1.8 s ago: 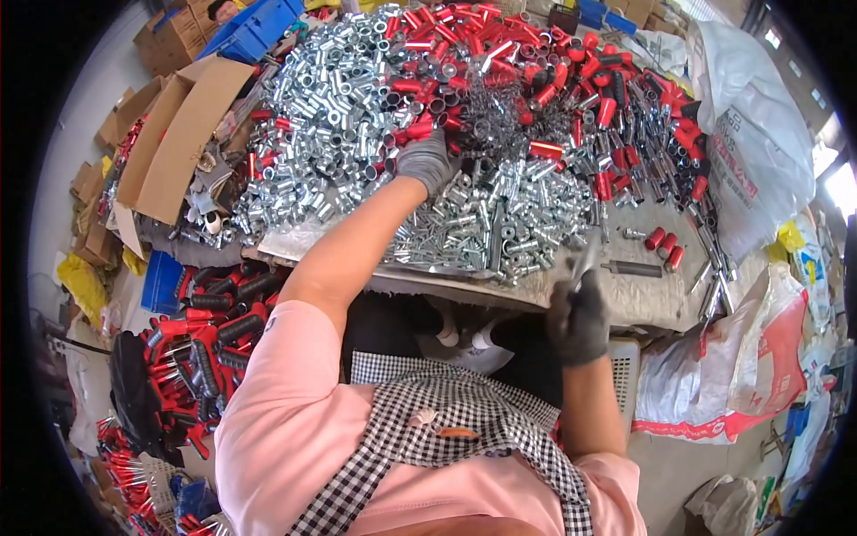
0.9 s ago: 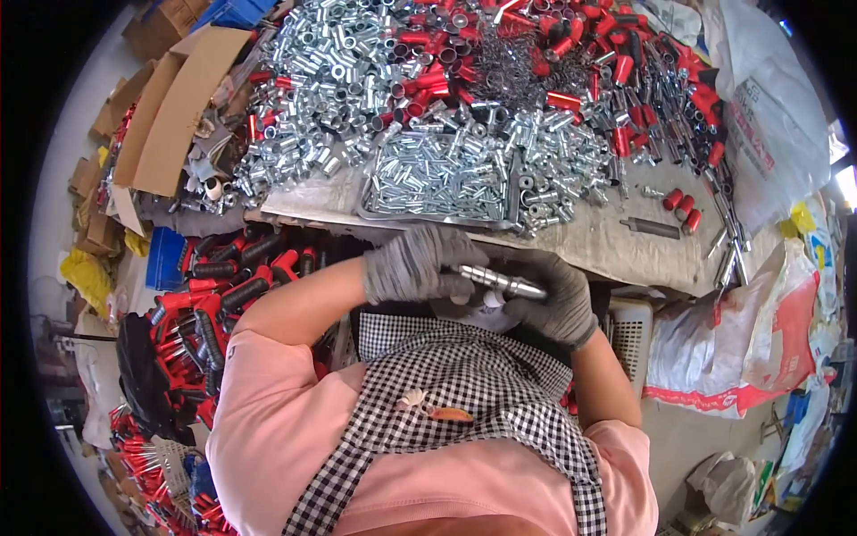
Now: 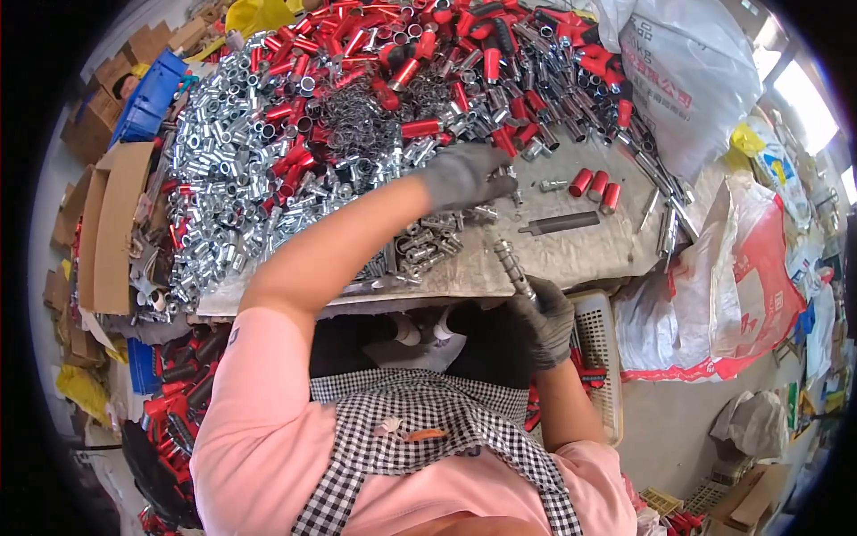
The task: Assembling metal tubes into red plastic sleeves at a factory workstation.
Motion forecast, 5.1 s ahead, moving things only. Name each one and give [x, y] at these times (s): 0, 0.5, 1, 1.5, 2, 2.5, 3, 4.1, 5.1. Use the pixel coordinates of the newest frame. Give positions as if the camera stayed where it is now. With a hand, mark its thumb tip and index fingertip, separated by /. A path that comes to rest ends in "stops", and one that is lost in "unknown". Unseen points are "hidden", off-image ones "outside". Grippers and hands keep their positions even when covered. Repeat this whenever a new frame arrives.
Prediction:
silver tapered metal plunger: [516, 275] [534, 288] [498, 296] [510, 288] [583, 223] [579, 188] [521, 178] [391, 353] [400, 332]
polished steel tube: hidden hidden hidden hidden [538, 128] hidden hidden [329, 344] [374, 323]
dark flat metal file: [561, 222] [561, 222] [561, 222] [561, 222] [561, 222] [570, 223] hidden [473, 246] [473, 246]
left hand: [503, 200]/[502, 170] [506, 151]/[498, 136] [503, 140]/[486, 128] [523, 154]/[507, 138] [536, 144]/[515, 127] [553, 245]/[546, 225] [504, 258]/[502, 250] [323, 346]/[323, 326] [339, 252]/[342, 233]
right hand: [509, 303]/[515, 284] [531, 314]/[536, 295] [501, 324]/[505, 303] [516, 314]/[513, 304] [574, 239]/[579, 232] [587, 203]/[586, 196] [526, 186]/[521, 192] [399, 371]/[401, 350] [392, 352]/[393, 328]

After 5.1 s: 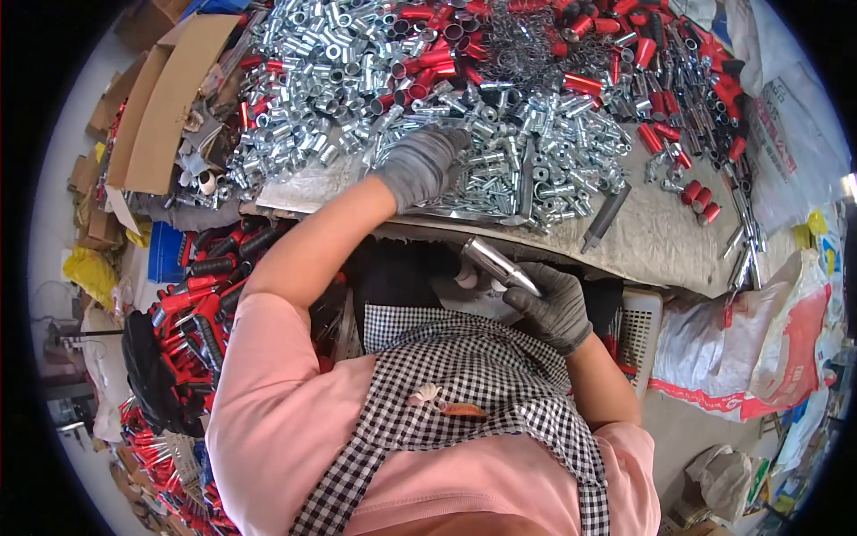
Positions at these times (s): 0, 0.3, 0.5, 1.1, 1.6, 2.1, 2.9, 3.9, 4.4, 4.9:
silver tapered metal plunger: [518, 277] [529, 278] [520, 280] [495, 311] [498, 319] [496, 320] [532, 293] [506, 303] [487, 307] hidden
polished steel tube: [491, 260] [501, 258] [490, 261] [475, 302] [470, 302] [464, 303] [508, 255] [483, 260] [466, 271] [464, 282]
red cylindrical sleeve: hidden hidden hidden hidden hidden hidden [431, 58] [435, 207] [436, 216] [460, 234]
left hand: [463, 173]/[469, 154] [442, 153]/[451, 137] [424, 158]/[434, 145] [475, 270]/[472, 274] [477, 322]/[472, 314] [470, 320]/[464, 295] [434, 76]/[408, 50] [418, 228]/[437, 175] [420, 217]/[444, 177] [447, 240]/[481, 207]
right hand: [508, 296]/[507, 271] [520, 292]/[518, 271] [509, 296]/[510, 273] [484, 330]/[498, 288] [490, 332]/[504, 295] [491, 330]/[505, 295] [524, 313]/[533, 271] [518, 326]/[487, 291] [496, 326]/[471, 299] [479, 315]/[449, 291]

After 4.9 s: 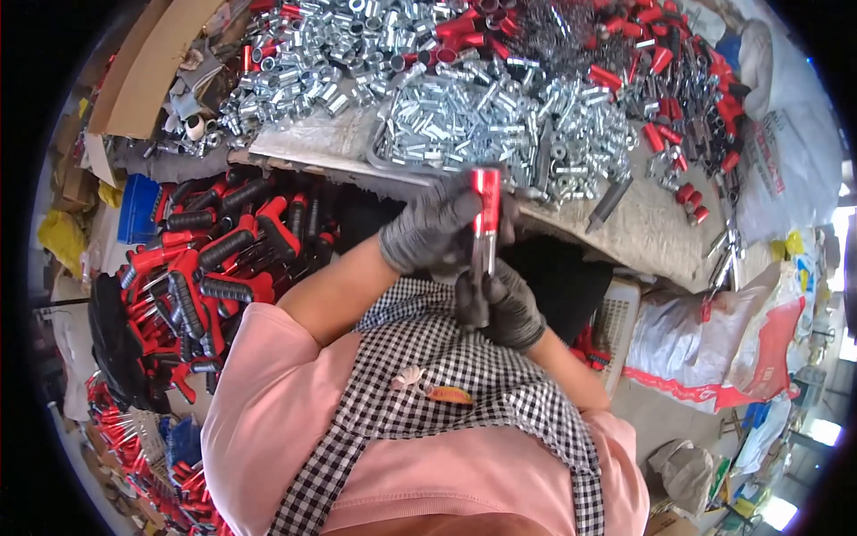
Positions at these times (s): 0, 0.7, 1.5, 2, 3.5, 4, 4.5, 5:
polished steel tube: [483, 251] [451, 296] hidden hidden hidden hidden [393, 220] [400, 294]
red cylindrical sleeve: [486, 201] [474, 230] [460, 212] [503, 223] [482, 183] [495, 207] [501, 249] [496, 306]
red and black pistol-grip handle: hidden hidden hidden hidden [680, 103] [642, 233] [588, 277] [578, 296]
dark coil spring: hidden hidden hidden hidden [509, 166] [539, 206] [533, 259] hidden
left hand: [480, 204]/[505, 178] [467, 253]/[487, 256] [469, 246]/[466, 215] [498, 240]/[495, 217] [485, 211]/[481, 185] [481, 225]/[475, 198] [471, 255]/[484, 227] [466, 330]/[461, 312]
right hand: [496, 285]/[461, 260] [545, 129]/[547, 113] [544, 160]/[535, 131] [551, 223]/[539, 201] [674, 113]/[659, 80] [622, 277]/[611, 237] [582, 298]/[573, 253] [560, 325]/[540, 312]

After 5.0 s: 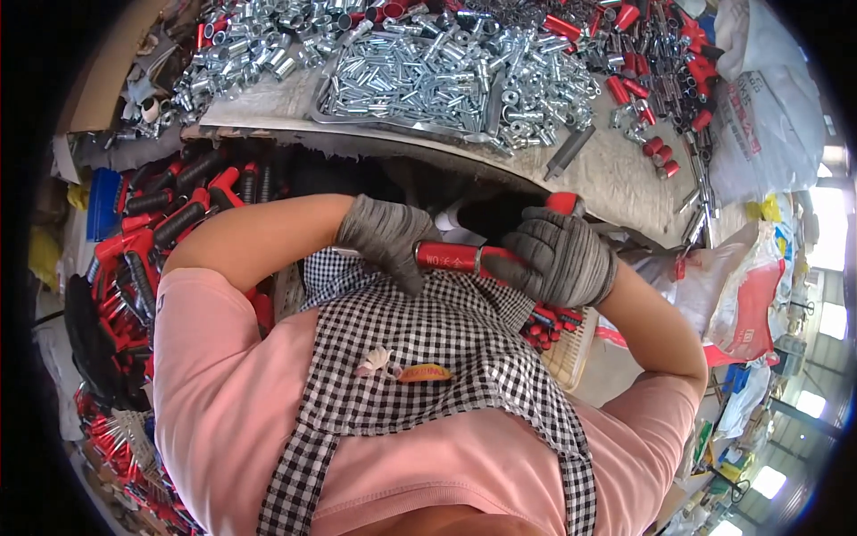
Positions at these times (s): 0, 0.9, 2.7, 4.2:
polished steel tube: [347, 251] [388, 24] [361, 139] [447, 44]
red cylindrical sleeve: [447, 256] [490, 154] [464, 208] [441, 131]
red and black pistol-grip handle: [536, 241] [508, 248] [512, 267] [435, 207]
left hand: [418, 285]/[412, 266] [449, 119]/[477, 97] [412, 212]/[428, 177] [420, 32]/[429, 25]
right hand: [519, 274]/[493, 259] [534, 219]/[487, 180] [495, 263]/[488, 233] [401, 222]/[467, 144]

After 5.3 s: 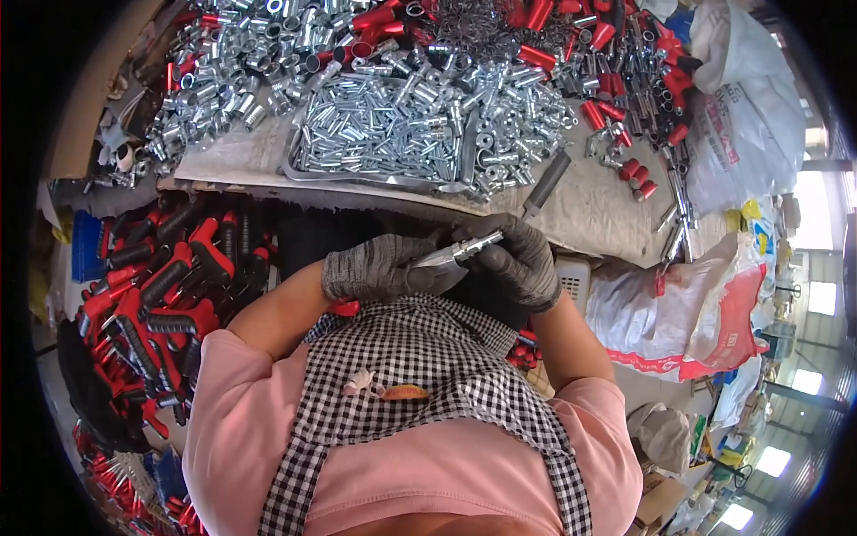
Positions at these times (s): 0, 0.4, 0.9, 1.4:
left hand: [439, 285]/[442, 273] [439, 274]/[447, 255] [438, 278]/[449, 244] [440, 280]/[447, 253]
right hand: [488, 254]/[469, 235] [469, 258]/[455, 233] [557, 169]/[553, 160] [524, 237]/[529, 215]

